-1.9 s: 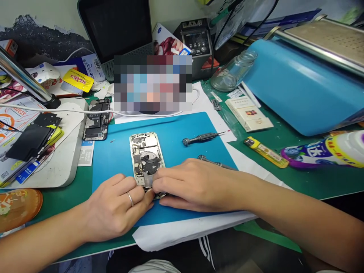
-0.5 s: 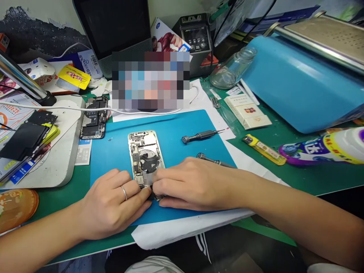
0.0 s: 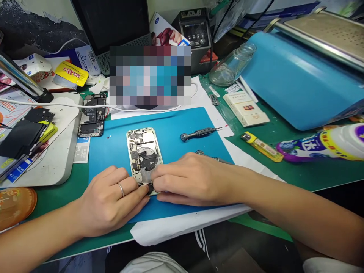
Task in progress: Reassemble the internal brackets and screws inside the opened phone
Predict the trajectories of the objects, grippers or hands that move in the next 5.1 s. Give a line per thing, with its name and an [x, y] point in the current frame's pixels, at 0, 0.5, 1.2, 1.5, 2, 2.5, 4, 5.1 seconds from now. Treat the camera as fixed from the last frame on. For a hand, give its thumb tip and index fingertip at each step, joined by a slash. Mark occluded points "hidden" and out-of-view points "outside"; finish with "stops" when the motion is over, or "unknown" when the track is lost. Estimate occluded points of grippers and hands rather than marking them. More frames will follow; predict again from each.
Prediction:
small black phone speaker module: [150, 187] [150, 190] [155, 188] [152, 185] [150, 181] [150, 179] [150, 186] [148, 186]
left hand: [146, 194]/[150, 188] [147, 196]/[149, 185] [147, 190]/[147, 188] [142, 183]/[146, 182] [139, 172]/[142, 179] [139, 173]/[144, 177] [147, 187]/[143, 191] [144, 187]/[147, 186]
right hand: [160, 194]/[159, 190] [159, 191]/[160, 189] [157, 194]/[157, 187] [161, 182]/[158, 176] [157, 187]/[156, 174] [160, 183]/[156, 171] [156, 184]/[157, 181] [155, 188]/[156, 183]

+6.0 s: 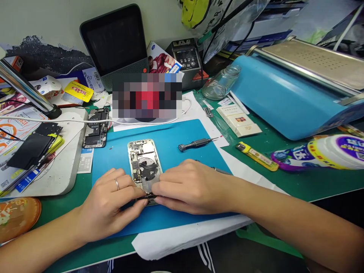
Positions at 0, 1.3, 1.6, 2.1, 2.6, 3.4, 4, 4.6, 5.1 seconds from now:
left hand: [143, 197]/[149, 196] [145, 200]/[149, 195] [142, 197]/[148, 195] [142, 196]/[148, 195] [141, 197]/[148, 197] [142, 195]/[149, 191] [143, 194]/[148, 191] [145, 195]/[150, 190] [140, 197]/[141, 202]
right hand: [157, 196]/[160, 194] [158, 197]/[160, 193] [157, 195]/[159, 192] [157, 196]/[159, 192] [157, 195]/[158, 192] [160, 183]/[160, 186] [159, 203]/[159, 187] [160, 195]/[162, 194] [170, 212]/[169, 201]

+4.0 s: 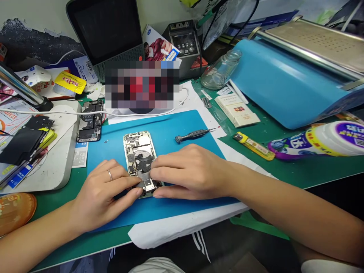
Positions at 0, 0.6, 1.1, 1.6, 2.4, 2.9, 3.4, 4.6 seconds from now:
small black phone speaker module: [148, 185] [145, 186] [148, 194] [152, 204] [146, 193] [148, 180] [145, 187] [146, 184]
gray precision screwdriver with silver cap: [213, 162] [213, 162] [213, 162] [213, 162] [213, 162] [213, 162] [213, 162] [177, 182]
left hand: [138, 187]/[143, 183] [139, 188]/[144, 182] [134, 190]/[135, 195] [129, 199]/[141, 203] [138, 192]/[143, 182] [143, 190]/[145, 188] [146, 195]/[147, 206] [138, 184]/[138, 189]
right hand: [153, 195]/[154, 179] [154, 187]/[156, 186] [163, 203]/[163, 193] [157, 232]/[158, 196] [156, 207]/[157, 198] [154, 192]/[159, 190] [154, 204]/[154, 203] [152, 182]/[154, 182]

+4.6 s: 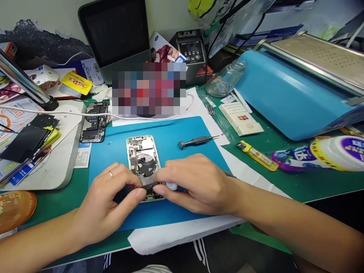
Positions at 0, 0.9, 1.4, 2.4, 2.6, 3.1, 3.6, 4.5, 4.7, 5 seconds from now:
small black phone speaker module: [150, 188] [147, 180] [147, 181] [147, 184] [148, 186] stops
gray precision screwdriver with silver cap: [181, 187] [173, 176] [174, 178] [175, 179] [175, 180] [175, 182] [176, 186] [182, 181] stops
right hand: [156, 186]/[158, 187] [153, 178]/[156, 177] [154, 178]/[156, 179] [154, 181]/[157, 182] [156, 183]/[158, 183] [153, 186]/[158, 184] [155, 188]/[161, 190] [156, 185]/[163, 188] stops

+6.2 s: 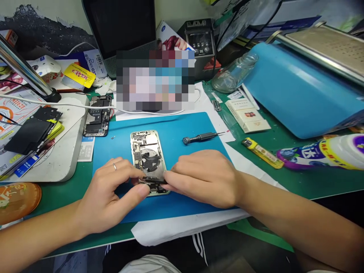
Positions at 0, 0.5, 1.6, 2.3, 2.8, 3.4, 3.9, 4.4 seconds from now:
gray precision screwdriver with silver cap: hidden hidden [224, 166] [224, 166] [224, 166] [224, 166] [182, 190] [187, 183]
left hand: [147, 184]/[147, 185] [146, 185]/[147, 185] [147, 190]/[158, 181] [141, 182]/[159, 165] [141, 183]/[153, 162] [142, 180]/[150, 153] [142, 183]/[154, 153] [142, 179]/[151, 178]
right hand: [166, 182]/[166, 180] [166, 181]/[163, 179] [160, 188]/[163, 188] [160, 189]/[161, 186] unknown

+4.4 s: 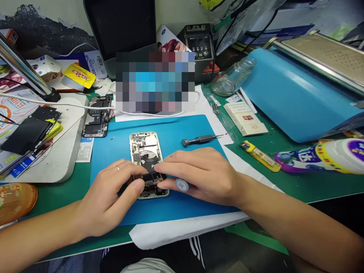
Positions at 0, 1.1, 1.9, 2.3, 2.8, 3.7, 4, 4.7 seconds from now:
small black phone speaker module: [151, 179] [152, 187] [148, 187] [149, 186] [149, 185] [148, 186] [149, 185] [152, 179]
gray precision screwdriver with silver cap: [186, 185] [186, 198] [178, 202] [177, 201] [179, 200] [178, 202] [178, 199] [186, 190]
left hand: [141, 180]/[150, 180] [142, 187]/[152, 190] [144, 187]/[153, 193] [144, 187]/[152, 190] [144, 185]/[154, 185] [145, 191]/[155, 187] [145, 189]/[154, 187] [144, 189]/[150, 178]
right hand: [160, 184]/[157, 172] [161, 191]/[157, 179] [156, 192]/[155, 180] [155, 190]/[155, 179] [159, 189]/[157, 178] [157, 192]/[156, 180] [160, 190]/[158, 178] [167, 183]/[163, 172]

